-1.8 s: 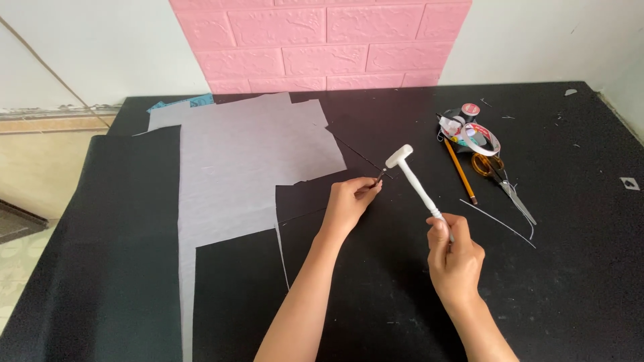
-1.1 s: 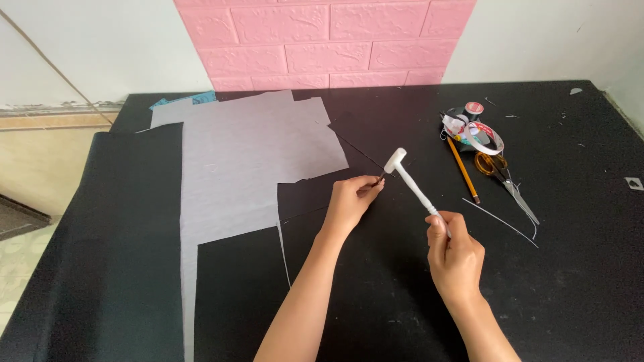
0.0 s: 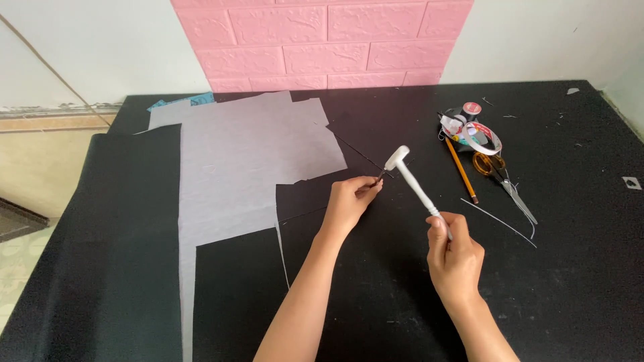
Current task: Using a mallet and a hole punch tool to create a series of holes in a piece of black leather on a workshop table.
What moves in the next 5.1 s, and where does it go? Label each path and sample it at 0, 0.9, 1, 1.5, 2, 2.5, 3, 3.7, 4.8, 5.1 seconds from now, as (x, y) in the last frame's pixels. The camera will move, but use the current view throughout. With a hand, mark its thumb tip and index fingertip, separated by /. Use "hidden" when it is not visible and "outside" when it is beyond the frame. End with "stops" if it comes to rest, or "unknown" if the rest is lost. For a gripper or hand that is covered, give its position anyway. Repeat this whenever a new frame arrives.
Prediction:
white mallet: (415, 184) (417, 183) (412, 186) (416, 184) (412, 186) (416, 183) (414, 185) (422, 182) (416, 201) (414, 202)
right hand: (438, 224)/(435, 223) (437, 224)/(435, 222) (435, 223)/(433, 223) (437, 224)/(434, 223) (437, 224)/(434, 222) (438, 224)/(434, 223) (440, 223)/(436, 222) (443, 216)/(439, 217) (426, 221)/(436, 225) (422, 221)/(435, 223)

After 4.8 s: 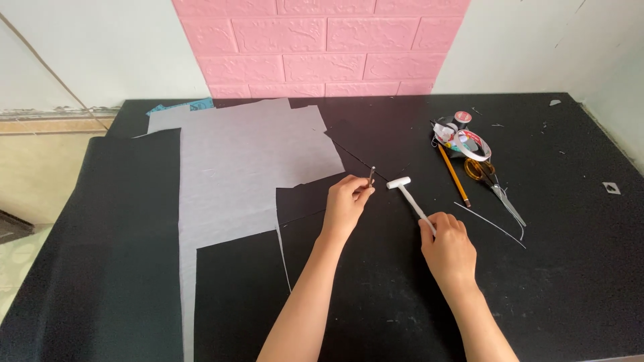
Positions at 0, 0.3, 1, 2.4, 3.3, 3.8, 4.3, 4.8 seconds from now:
metal hole punch tool: (371, 178) (372, 179) hidden (412, 168) (407, 174) (368, 198) stops
small black leather piece: (313, 198) (313, 198) (313, 198) (323, 195) (351, 180) (354, 177) stops
left hand: (373, 190)/(372, 184) (373, 190)/(372, 185) (376, 191)/(374, 182) (356, 189)/(349, 180) (362, 194)/(360, 187) (360, 202)/(364, 195) (363, 207)/(366, 196) (363, 206)/(365, 196)
right hand: (421, 223)/(430, 228) (418, 224)/(430, 225) (373, 180)/(378, 190) (425, 159)/(406, 170) (417, 160)/(406, 172) (360, 191)/(366, 197) (358, 197)/(364, 200) (357, 198)/(363, 202)

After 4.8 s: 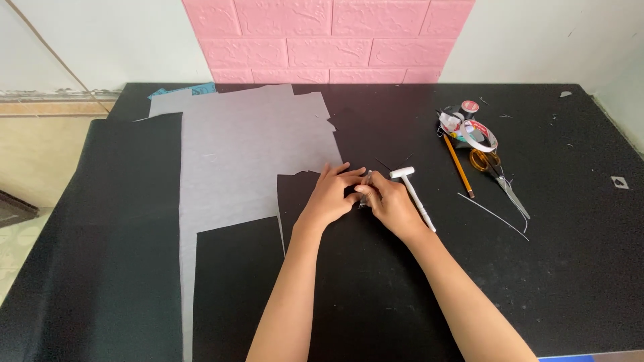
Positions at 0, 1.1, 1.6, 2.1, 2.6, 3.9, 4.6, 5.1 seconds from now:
white mallet: (416, 196) (416, 196) (418, 197) (431, 173) (440, 171) (409, 178) stops
left hand: (365, 195)/(368, 185) (376, 181)/(377, 169) (373, 197)/(379, 183) (366, 192)/(372, 189) (365, 189)/(371, 189) (374, 188)/(377, 185) stops
right hand: (359, 187)/(365, 191) (369, 190)/(375, 186) (417, 225)/(428, 221) (444, 202)/(433, 202) (440, 197)/(420, 198) (417, 223)/(416, 233) stops

